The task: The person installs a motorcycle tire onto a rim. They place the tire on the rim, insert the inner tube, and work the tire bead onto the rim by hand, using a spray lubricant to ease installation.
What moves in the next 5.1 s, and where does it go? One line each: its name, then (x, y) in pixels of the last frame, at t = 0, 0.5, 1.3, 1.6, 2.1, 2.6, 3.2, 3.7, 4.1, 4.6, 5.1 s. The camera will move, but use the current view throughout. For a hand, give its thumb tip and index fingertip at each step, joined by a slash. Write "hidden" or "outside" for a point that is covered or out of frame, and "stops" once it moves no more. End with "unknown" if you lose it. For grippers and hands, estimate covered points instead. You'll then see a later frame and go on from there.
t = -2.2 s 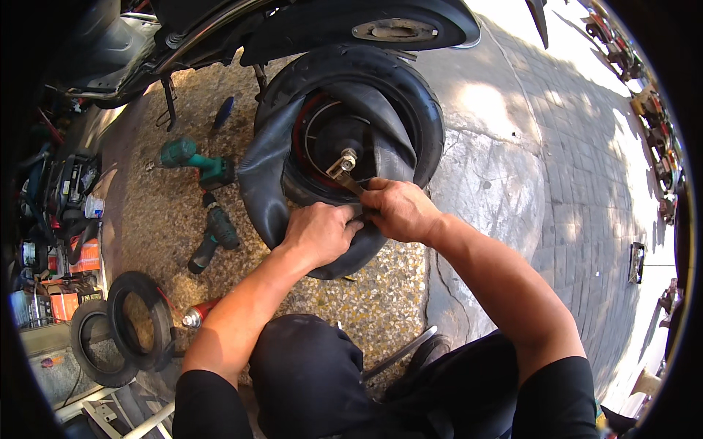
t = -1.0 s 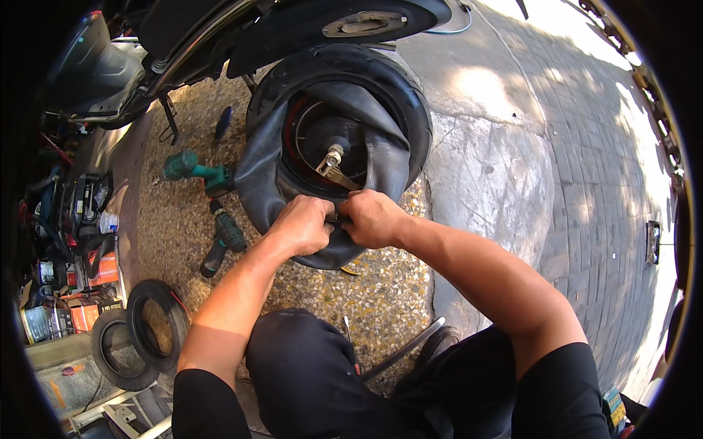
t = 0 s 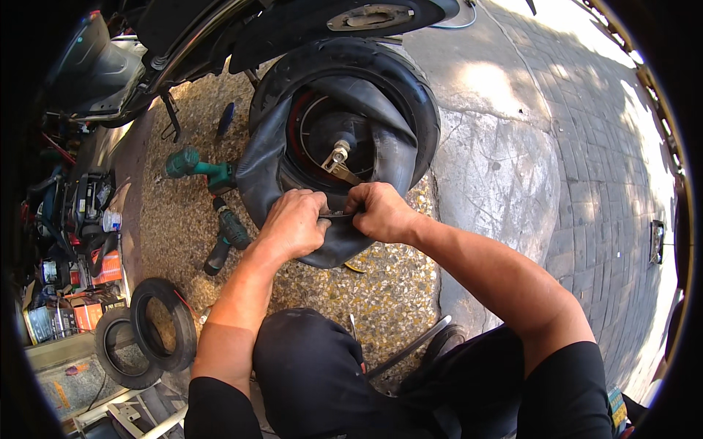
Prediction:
left hand: (323, 222)/(319, 213) (316, 228)/(315, 214) (298, 220)/(286, 230) (338, 210)/(340, 216) (326, 210)/(331, 207) (331, 211)/(333, 207) (334, 210)/(332, 209) (337, 208)/(333, 211) unknown
right hand: (353, 219)/(348, 215) (341, 224)/(342, 221) (349, 229)/(348, 216) (347, 240)/(344, 228) (344, 226)/(357, 220) (347, 225)/(351, 223) (344, 224)/(347, 224) (338, 218)/(349, 223) (346, 218)/(348, 221) stops

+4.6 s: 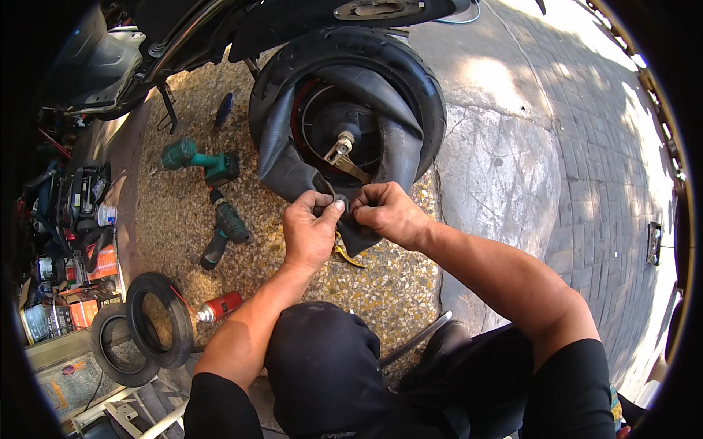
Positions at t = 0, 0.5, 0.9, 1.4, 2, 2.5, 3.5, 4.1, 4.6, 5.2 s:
right hand: (355, 216)/(355, 218) (352, 216)/(357, 217) (352, 222)/(355, 219) (350, 215)/(358, 218) (355, 223)/(357, 214) (355, 217)/(359, 212) (348, 220)/(358, 215) (345, 206)/(348, 200) (336, 220)/(338, 213) (339, 226)/(339, 216)

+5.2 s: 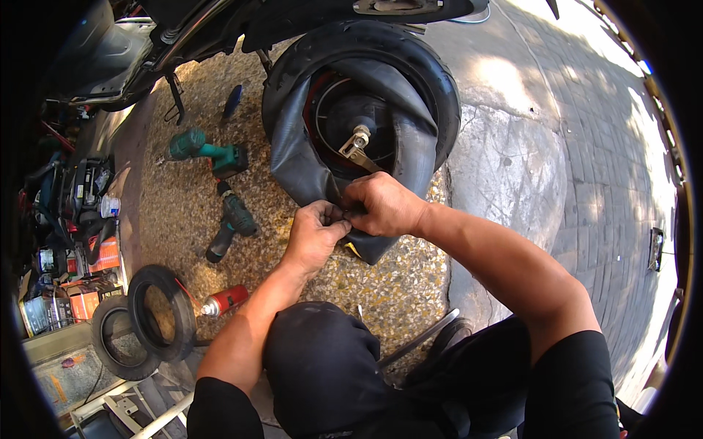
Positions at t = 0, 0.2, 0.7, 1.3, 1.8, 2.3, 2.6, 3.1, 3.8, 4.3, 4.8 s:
left hand: (348, 224)/(344, 216) (346, 222)/(343, 214) (345, 223)/(342, 216) (351, 227)/(349, 237) (335, 222)/(337, 234) (318, 199)/(326, 198) (307, 203)/(320, 191) (299, 205)/(317, 191) (304, 209)/(316, 205) (314, 216)/(323, 217) (318, 220)/(320, 226)
right hand: (351, 220)/(351, 210) (351, 218)/(350, 210) (348, 215)/(348, 205) (342, 210)/(346, 207) (348, 203)/(349, 206) (336, 206)/(344, 204) (316, 186)/(319, 181) (312, 207)/(311, 197) (306, 178)/(307, 173) (300, 181)/(309, 176) (306, 176)/(317, 182)

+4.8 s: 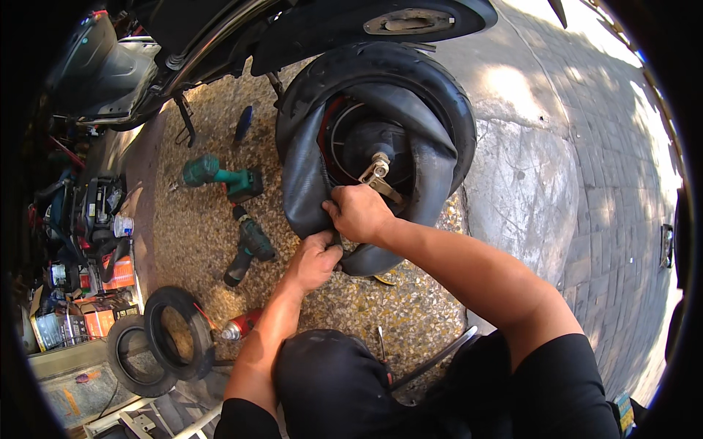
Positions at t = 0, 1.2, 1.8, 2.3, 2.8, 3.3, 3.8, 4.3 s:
black rubber inner tube: (434, 176) (426, 186) (438, 181) (448, 177) (445, 171) (449, 171) (451, 173) (463, 158)
left hand: (338, 247)/(339, 252) (308, 125)/(271, 99) (320, 148)/(264, 143) (311, 158)/(275, 150) (306, 158)/(281, 153) (312, 157)/(275, 151) (338, 207)/(313, 202) (359, 212)/(345, 207)
right hand: (324, 204)/(335, 209) (421, 174)/(431, 172) (314, 200)/(335, 168) (324, 193)/(321, 184) (303, 170)/(308, 156) (319, 207)/(339, 175) (367, 271)/(376, 251) (426, 220)/(430, 214)

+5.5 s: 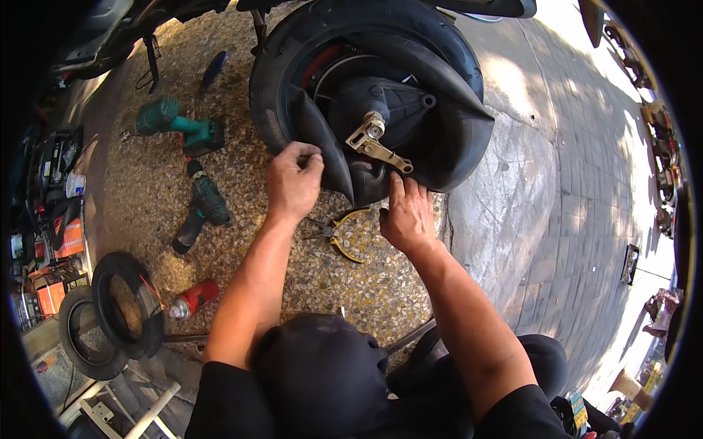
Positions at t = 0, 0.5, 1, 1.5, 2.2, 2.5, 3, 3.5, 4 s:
black rubber inner tube: (464, 140) (462, 138) (462, 141) (455, 151) (457, 157) (456, 152) (459, 157) (449, 150) (449, 147)
left hand: (325, 162)/(321, 155) (351, 170)/(343, 156) (325, 147)/(288, 163) (316, 154)/(289, 159) (319, 161)/(291, 160) (320, 160)/(294, 159) (321, 165)/(295, 161) (322, 156)/(295, 156) (287, 155)/(300, 144)
right hand: (390, 206)/(393, 171) (362, 199)/(368, 157) (343, 198)/(351, 159) (349, 243)/(353, 232) (338, 212)/(358, 166) (347, 211)/(366, 163) (341, 217)/(359, 194) (329, 210)/(344, 155) (276, 160)/(304, 129)

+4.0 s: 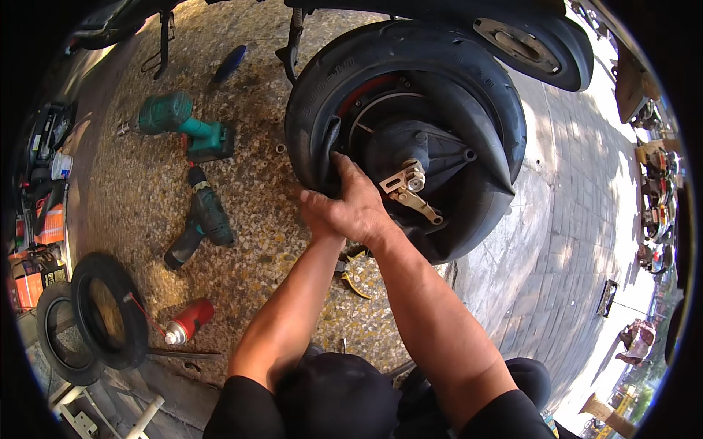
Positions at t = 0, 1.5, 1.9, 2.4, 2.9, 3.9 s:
black rubber inner tube: (480, 205) (477, 200) (478, 195) (462, 185) (469, 186) (486, 184)
motorcycle wheel with black tire: (405, 140) (395, 136) (400, 135) stops
left hand: (305, 180)/(317, 168) (340, 189)/(303, 180) (364, 242)/(378, 206) (379, 217)/(365, 207) (388, 208)/(395, 195) (394, 207)/(380, 205)
right hand: (303, 192)/(331, 158) (381, 262)/(391, 244) (421, 248)/(422, 237) (411, 239)/(413, 219) (425, 230)/(425, 219) (416, 254)/(419, 234)

